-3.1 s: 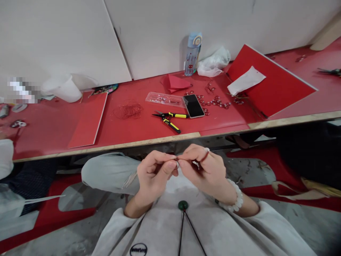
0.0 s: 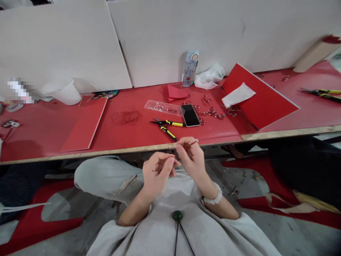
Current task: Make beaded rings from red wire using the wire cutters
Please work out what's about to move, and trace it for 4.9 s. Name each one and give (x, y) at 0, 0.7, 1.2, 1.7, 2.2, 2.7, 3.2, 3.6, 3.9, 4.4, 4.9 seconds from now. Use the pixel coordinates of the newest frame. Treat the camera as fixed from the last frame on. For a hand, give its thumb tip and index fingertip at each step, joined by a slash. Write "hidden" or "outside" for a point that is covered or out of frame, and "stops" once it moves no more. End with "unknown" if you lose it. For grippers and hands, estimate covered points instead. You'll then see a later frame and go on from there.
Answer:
red wire strand with beaded ring: (175, 156) (174, 160) (174, 159) (175, 158) (175, 160) (174, 161) (172, 163) (176, 164) (178, 168) (179, 171) (179, 171)
left hand: (174, 158)/(174, 162) (173, 154)/(174, 159) (171, 149)/(170, 152) (173, 158)/(172, 158) (172, 160)/(173, 162) (174, 161)/(173, 163) (169, 159)/(169, 160) (175, 167)/(170, 167) (180, 172)/(175, 173) (183, 174)/(181, 176) (179, 172)/(179, 172)
right hand: (175, 147)/(177, 150) (178, 166)/(171, 169) (198, 160)/(191, 158) (177, 158)/(176, 159) (177, 162)/(180, 162) (175, 162)/(179, 165) (171, 168)/(173, 164) (182, 163)/(175, 168) (180, 168)/(179, 169) (186, 168)/(178, 174) (189, 170)/(177, 175)

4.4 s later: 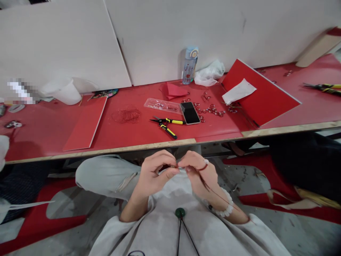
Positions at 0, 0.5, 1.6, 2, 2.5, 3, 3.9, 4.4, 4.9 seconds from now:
red wire strand with beaded ring: (178, 166) (178, 167) (176, 168) (179, 170) (182, 165) (175, 165) (176, 156) (179, 165) (178, 160)
left hand: (182, 170)/(180, 172) (178, 167)/(178, 168) (178, 169)/(177, 165) (178, 166)/(181, 168) (182, 169)/(184, 175) (173, 163)/(177, 170) (173, 159)/(180, 159) (176, 168)/(180, 169) (173, 165)/(174, 165)
right hand: (185, 164)/(177, 170) (188, 166)/(176, 170) (191, 169)/(174, 175) (195, 168)/(186, 175) (182, 140)/(182, 141) (186, 163)/(179, 162) (180, 156)/(176, 159) (181, 162)/(182, 165) (191, 143)/(188, 152)

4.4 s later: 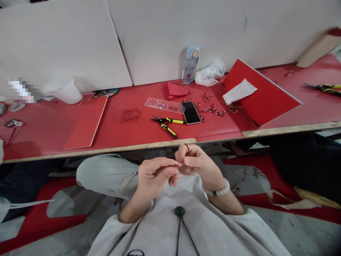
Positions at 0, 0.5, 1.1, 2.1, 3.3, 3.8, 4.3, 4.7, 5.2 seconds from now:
red wire strand with beaded ring: (180, 164) (179, 159) (181, 158) (179, 157) (170, 163) (175, 158) (172, 163) (174, 158) (177, 165)
left hand: (177, 167)/(181, 169) (174, 164)/(175, 164) (180, 161)/(179, 167) (177, 160)/(175, 164) (167, 150)/(168, 154) (164, 153)/(160, 152) (167, 156)/(167, 155) (170, 156)/(172, 156) (172, 164)/(177, 162)
right hand: (182, 161)/(183, 164) (192, 142)/(189, 152) (178, 127)/(182, 136) (175, 130)/(178, 140) (178, 189)/(171, 198) (209, 152)/(207, 155) (183, 183)/(188, 159) (176, 159)/(177, 166) (185, 173)/(201, 189)

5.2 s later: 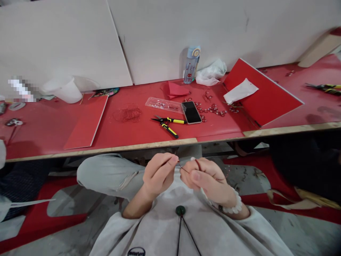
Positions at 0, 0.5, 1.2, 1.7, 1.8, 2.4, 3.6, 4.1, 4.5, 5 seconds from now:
red wire strand with beaded ring: (178, 165) (176, 158) (176, 157) (176, 158) (175, 159) (180, 159) stops
right hand: (187, 173)/(203, 189) (176, 164)/(176, 165) (180, 161)/(174, 163) (175, 159)/(179, 168) (176, 161)/(179, 170) (183, 157)/(179, 161) (192, 134)/(188, 143) (189, 131)/(185, 140) (187, 132)/(183, 139) (178, 136)/(177, 146)

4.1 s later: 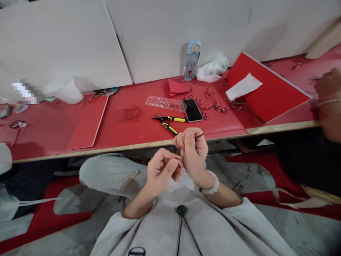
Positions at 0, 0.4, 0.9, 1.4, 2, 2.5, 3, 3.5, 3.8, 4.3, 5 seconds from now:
red wire strand with beaded ring: (180, 156) (180, 156) (179, 157) (172, 150) (170, 133) (168, 109) (170, 108) (167, 111) (164, 111) (167, 112) (166, 108)
left hand: (176, 161)/(176, 163) (177, 160)/(177, 162) (174, 159)/(174, 162) (169, 151)/(170, 154) (169, 128)/(169, 130) (168, 106)/(167, 112) (169, 108)/(169, 110) (167, 111)/(167, 113) (164, 111)/(165, 112) (166, 112)/(167, 113) (164, 106)/(166, 111)
right hand: (189, 130)/(185, 140) (187, 131)/(183, 138) (178, 135)/(177, 146) (173, 148)/(173, 152) (175, 143)/(170, 144) (194, 108)/(193, 109) (197, 103)/(202, 111) (196, 103)/(199, 113) (198, 106)/(197, 112) (200, 106)/(200, 109) (169, 108)/(168, 107)

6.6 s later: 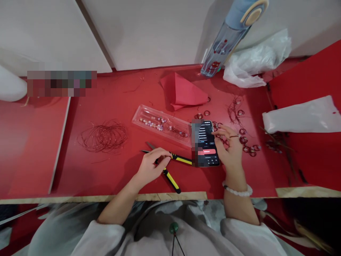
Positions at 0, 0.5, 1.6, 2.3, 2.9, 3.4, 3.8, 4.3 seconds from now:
red wire strand with beaded ring: (170, 156) (165, 152) (167, 152) (168, 153) stops
left hand: (169, 157)/(172, 159) (166, 153)/(167, 154) (165, 153)/(167, 153) (168, 154)/(168, 155) stops

